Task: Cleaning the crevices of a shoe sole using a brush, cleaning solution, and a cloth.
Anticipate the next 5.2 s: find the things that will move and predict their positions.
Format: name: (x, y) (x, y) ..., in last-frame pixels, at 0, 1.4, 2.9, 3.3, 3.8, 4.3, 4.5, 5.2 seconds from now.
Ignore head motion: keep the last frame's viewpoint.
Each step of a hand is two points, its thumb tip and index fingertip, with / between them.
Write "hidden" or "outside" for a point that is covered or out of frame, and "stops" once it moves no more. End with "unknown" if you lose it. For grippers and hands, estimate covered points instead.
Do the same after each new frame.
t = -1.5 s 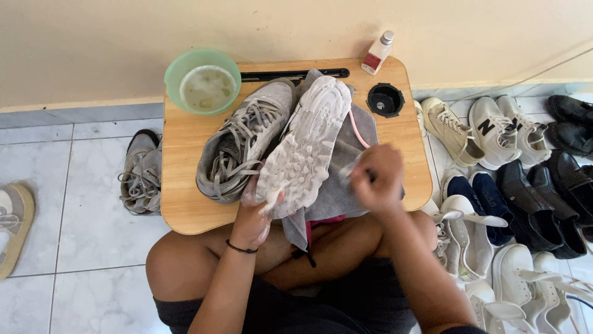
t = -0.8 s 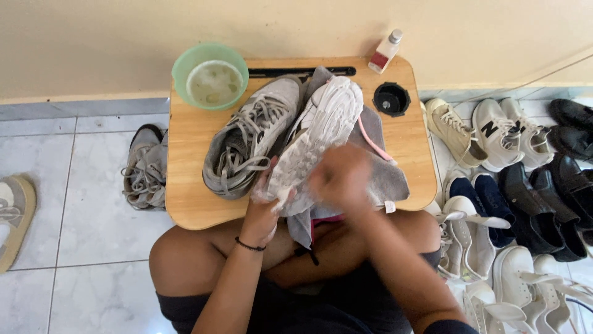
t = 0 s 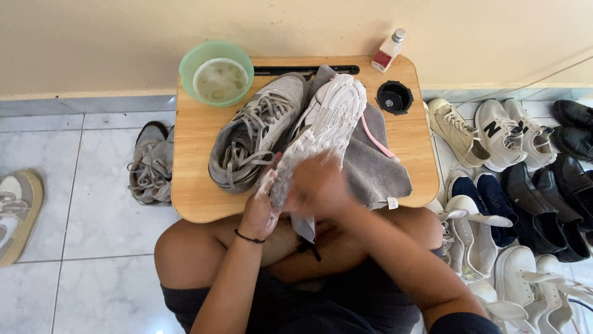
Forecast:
white Reebok sneaker with dark stripes: (320, 136) (328, 141) (316, 138) (313, 143) (312, 149) stops
wooden brush with blue and white bristles: (300, 189) (356, 133) (380, 150) (377, 166) stops
pink and dark gray cloth: (332, 217) (332, 217) (332, 217) (332, 217) (333, 219) (341, 233) (394, 239) (355, 137)
left hand: (272, 171)/(280, 155) (308, 185)/(294, 147) (296, 185)/(282, 152) (291, 197)/(274, 164) (266, 197)/(259, 177) (265, 205)/(250, 185) (263, 207)/(248, 188) (259, 200)/(251, 186)
right hand: (290, 189)/(301, 191) (349, 124)/(357, 133) (362, 154)/(371, 149) (312, 250)/(317, 236) (302, 247)/(304, 239) (363, 237)/(363, 227) (449, 248)/(453, 233) (337, 127)/(338, 105)

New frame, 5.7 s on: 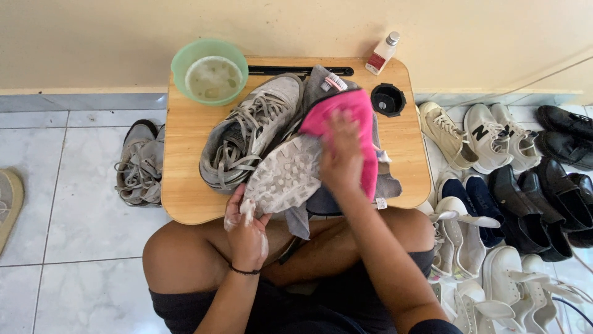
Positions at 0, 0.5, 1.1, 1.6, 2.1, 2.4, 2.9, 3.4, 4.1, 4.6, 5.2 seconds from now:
white Reebok sneaker with dark stripes: (302, 154) (309, 145) (307, 152) (311, 143) (311, 151) (312, 157) (313, 154) (317, 153) (321, 155) stops
pink and dark gray cloth: (343, 139) (295, 193) (331, 133) (302, 204) (294, 224) (291, 234) (316, 226) (311, 216) (303, 216) (386, 235) (296, 221)
left hand: (252, 199)/(243, 186) (251, 204)/(241, 191) (252, 200)/(244, 188) (251, 206)/(247, 192) (239, 206)/(246, 191) (220, 214)/(239, 189) (223, 224)/(238, 189) (236, 216)/(237, 185) (320, 186)/(312, 156) (372, 299)/(372, 231) (245, 214)/(232, 206)
right hand: (325, 138)/(324, 119) (261, 227)/(256, 212) (325, 130)/(330, 99) (252, 213)/(239, 202) (261, 247)/(240, 231) (265, 252)/(246, 247) (346, 206)/(339, 190) (331, 206)/(330, 187) (308, 258)/(297, 226) (414, 197)/(425, 188) (340, 227)/(352, 228)

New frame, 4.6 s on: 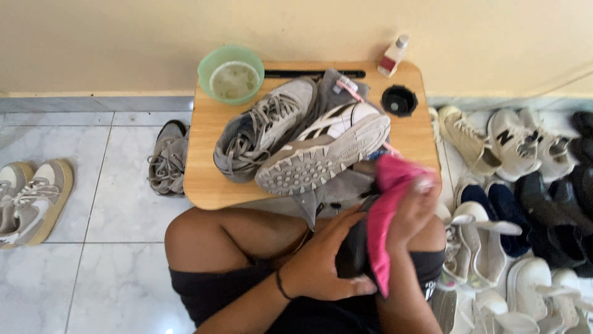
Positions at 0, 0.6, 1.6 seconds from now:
pink and dark gray cloth: (382, 218) (296, 201) (283, 175)
left hand: (363, 275)/(366, 212) (252, 195)/(240, 187) (292, 189)/(277, 165)
right hand: (415, 186)/(427, 179) (340, 212)/(352, 214) (290, 187)/(286, 167)

